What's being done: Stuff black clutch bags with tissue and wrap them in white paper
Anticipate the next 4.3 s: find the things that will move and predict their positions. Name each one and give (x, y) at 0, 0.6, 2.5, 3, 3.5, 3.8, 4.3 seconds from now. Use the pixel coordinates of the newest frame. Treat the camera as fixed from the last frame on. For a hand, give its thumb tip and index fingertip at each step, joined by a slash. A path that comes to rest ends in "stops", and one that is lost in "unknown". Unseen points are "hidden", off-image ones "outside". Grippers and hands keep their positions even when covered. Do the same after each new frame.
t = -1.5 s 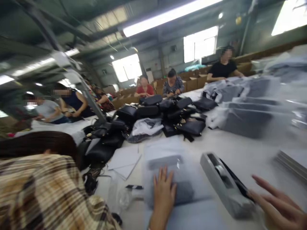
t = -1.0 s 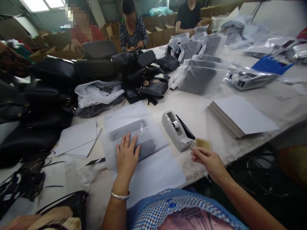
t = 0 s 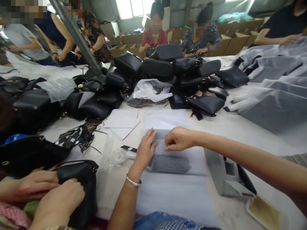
black clutch wrapped in white paper: (169, 152) (168, 152) (237, 111) (263, 119) (292, 128) stops
black clutch bag with gold zippers: (205, 105) (205, 105) (205, 105) (205, 105) (206, 103) (206, 102) (208, 123)
strip of clear tape: (162, 143) (156, 135) hidden hidden hidden hidden hidden
left hand: (154, 143)/(157, 132) (154, 143)/(155, 131) (181, 129)/(178, 116) (168, 141)/(169, 134) (168, 148)/(170, 144) (171, 147)/(172, 141) (191, 151)/(185, 138)
right hand: (167, 149)/(170, 149) (161, 144)/(163, 131) (277, 110)/(270, 99) unknown

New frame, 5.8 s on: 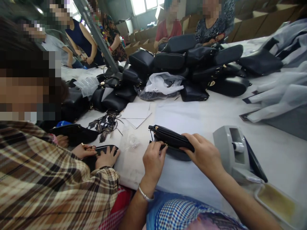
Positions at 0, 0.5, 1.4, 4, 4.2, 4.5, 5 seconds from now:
black clutch bag with gold zippers: (174, 142) (176, 143) (178, 136) (183, 135) stops
small white tissue piece: hidden hidden hidden (158, 84) (173, 91) (210, 149) (199, 162)
left hand: (164, 147)/(163, 145) (155, 135)/(155, 135) (162, 141)/(162, 139) (160, 90)/(158, 92) (159, 88)/(159, 90) (190, 133)/(191, 132) (173, 148)/(166, 143)
right hand: (184, 146)/(184, 136) (187, 144)/(185, 139) (173, 139)/(175, 127) unknown

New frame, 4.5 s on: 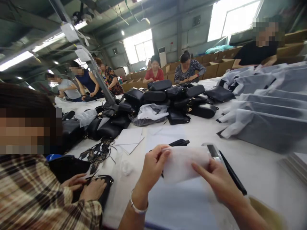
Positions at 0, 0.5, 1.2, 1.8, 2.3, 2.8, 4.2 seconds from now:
small white tissue piece: (185, 163) (186, 182) (158, 171) (158, 174) (156, 180) stops
left hand: (166, 150)/(169, 149) (161, 170)/(155, 165) (157, 177)/(156, 173) (158, 175)/(159, 174) (157, 177)/(159, 182) (152, 179)/(156, 175) (156, 180)/(159, 184)
right hand: (193, 164)/(190, 151) (192, 178)/(190, 177) (158, 172)/(156, 172) (160, 174)/(161, 172) (159, 175)/(158, 174) (156, 173)/(160, 182) (154, 172)/(160, 183)

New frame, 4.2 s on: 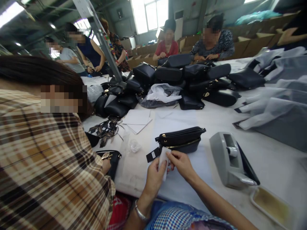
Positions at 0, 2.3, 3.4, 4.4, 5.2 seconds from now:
strip of clear tape: hidden (242, 183) (195, 174) (168, 155) hidden
right hand: (165, 153)/(170, 163) (243, 188)/(241, 189) (198, 176)/(195, 176) (170, 156)/(167, 159) (171, 170)/(171, 177)

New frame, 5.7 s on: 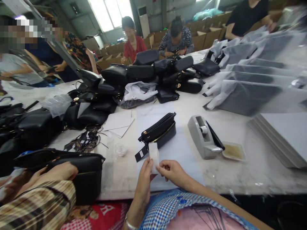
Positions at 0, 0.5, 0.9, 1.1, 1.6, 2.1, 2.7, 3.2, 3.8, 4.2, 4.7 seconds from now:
small white tissue piece: (154, 157) (154, 156) (153, 157) (153, 157) (154, 157) (153, 156) (154, 158) (154, 158) (154, 157) (153, 155) (144, 147)
strip of clear tape: hidden hidden (215, 143) (216, 149) (212, 161) (154, 164) (156, 163) hidden hidden hidden hidden
left hand: (154, 160)/(156, 159) (156, 163)/(155, 161) (155, 163)/(155, 161) (156, 163)/(155, 160) (156, 163)/(155, 160) (154, 163)/(154, 161) (155, 164)/(154, 161) (155, 163)/(151, 158) (152, 167)/(149, 158) (154, 152)/(136, 143) (140, 152)/(141, 140)
right hand: (155, 167)/(159, 174) (215, 140)/(215, 137) (220, 142)/(218, 143) (226, 152)/(222, 152) (210, 159)/(210, 161) (155, 163)/(159, 169) (160, 163)/(155, 164) (160, 157)/(156, 155) (152, 160)/(150, 155) (169, 128)/(168, 115) (180, 131)/(169, 126)

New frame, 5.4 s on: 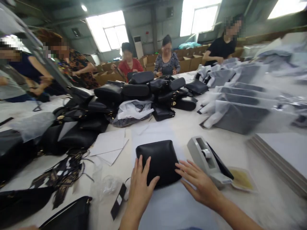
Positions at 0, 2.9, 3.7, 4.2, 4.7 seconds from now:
black clutch bag with gold zippers: (157, 163) (160, 161) (160, 167) (165, 175) (164, 168)
large white wrapping paper sheet: (166, 195) (153, 136) (147, 142) (156, 151) (158, 146)
left hand: (153, 177)/(148, 159) (154, 174)/(152, 160) (145, 173)/(144, 160) (155, 166)/(158, 166) (155, 167)/(159, 160)
right hand: (187, 180)/(176, 171) (156, 123)/(154, 123) (164, 144)/(158, 145) (169, 164)/(164, 162) (160, 126)/(158, 127)

